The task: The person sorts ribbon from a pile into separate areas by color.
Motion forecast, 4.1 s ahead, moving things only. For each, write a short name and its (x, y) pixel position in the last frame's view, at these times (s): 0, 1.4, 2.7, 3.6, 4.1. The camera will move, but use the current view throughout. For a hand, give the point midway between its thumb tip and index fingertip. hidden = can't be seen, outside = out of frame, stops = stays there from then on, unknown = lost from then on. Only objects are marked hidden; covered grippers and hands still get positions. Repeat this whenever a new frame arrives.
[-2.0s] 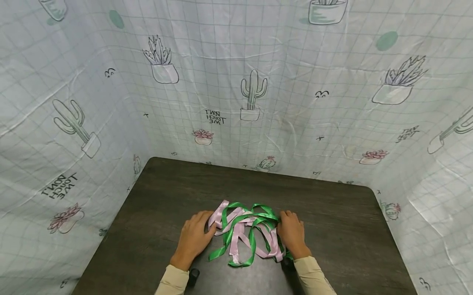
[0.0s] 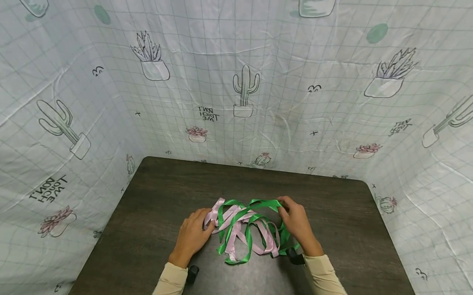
green satin ribbon: (266, 204) (270, 198) (265, 200) (260, 199) (256, 198)
left hand: (222, 214) (266, 201) (262, 208) (243, 198) (228, 197)
right hand: (285, 203) (287, 192) (289, 195) (294, 195) (303, 198)

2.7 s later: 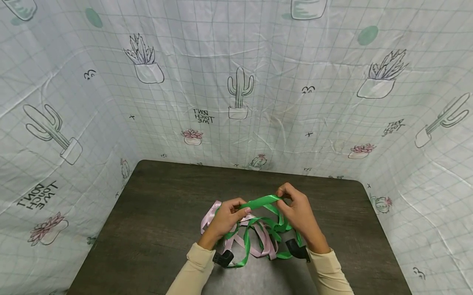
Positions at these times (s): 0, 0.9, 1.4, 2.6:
green satin ribbon: (261, 202) (256, 201) (252, 199) (240, 201)
left hand: (258, 210) (239, 200) (224, 199) (171, 186)
right hand: (285, 197) (290, 196) (299, 199) (311, 208)

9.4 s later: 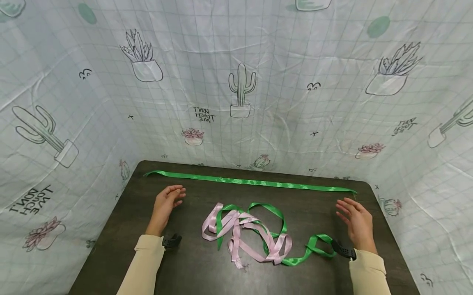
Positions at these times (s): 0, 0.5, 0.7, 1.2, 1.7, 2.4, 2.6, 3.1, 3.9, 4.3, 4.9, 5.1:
left hand: (190, 187) (209, 198) (216, 206) (229, 221) (229, 224) (229, 226) (229, 226) (230, 227) (240, 221) (248, 215) (263, 213) (263, 214)
right hand: (350, 198) (325, 206) (316, 212) (295, 228) (290, 226) (291, 223) (292, 221) (295, 214) (297, 203) (289, 204) (277, 207) (276, 206)

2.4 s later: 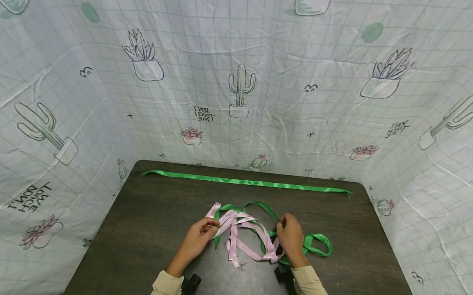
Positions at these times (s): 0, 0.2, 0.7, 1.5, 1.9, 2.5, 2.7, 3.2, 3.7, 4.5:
green satin ribbon: (265, 207) (265, 207) (269, 210) (275, 205) (272, 205) (262, 210) (260, 209) (257, 209) (250, 210) (246, 212)
left hand: (227, 225) (227, 225) (228, 225) (239, 220) (246, 214) (261, 212) (261, 213) (256, 215) (244, 210) (221, 207)
right hand: (288, 222) (288, 220) (292, 213) (295, 201) (287, 202) (275, 205) (274, 205) (276, 205) (272, 208) (290, 218)

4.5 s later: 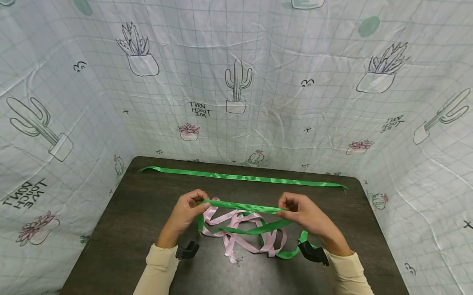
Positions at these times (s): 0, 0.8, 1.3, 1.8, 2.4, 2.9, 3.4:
green satin ribbon: (244, 207) (239, 203) (236, 203) (234, 206) (234, 204) (236, 199) (237, 194)
left hand: (219, 203) (186, 197) (164, 196) (149, 198) (138, 198) (136, 197) (144, 190)
right hand: (287, 212) (306, 209) (322, 208) (332, 211) (343, 210) (351, 199) unknown

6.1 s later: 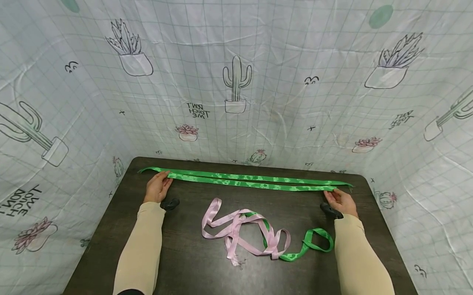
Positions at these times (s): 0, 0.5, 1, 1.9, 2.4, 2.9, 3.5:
left hand: (177, 170) (172, 171) (158, 179) (203, 209) (213, 222) (216, 227) (217, 230)

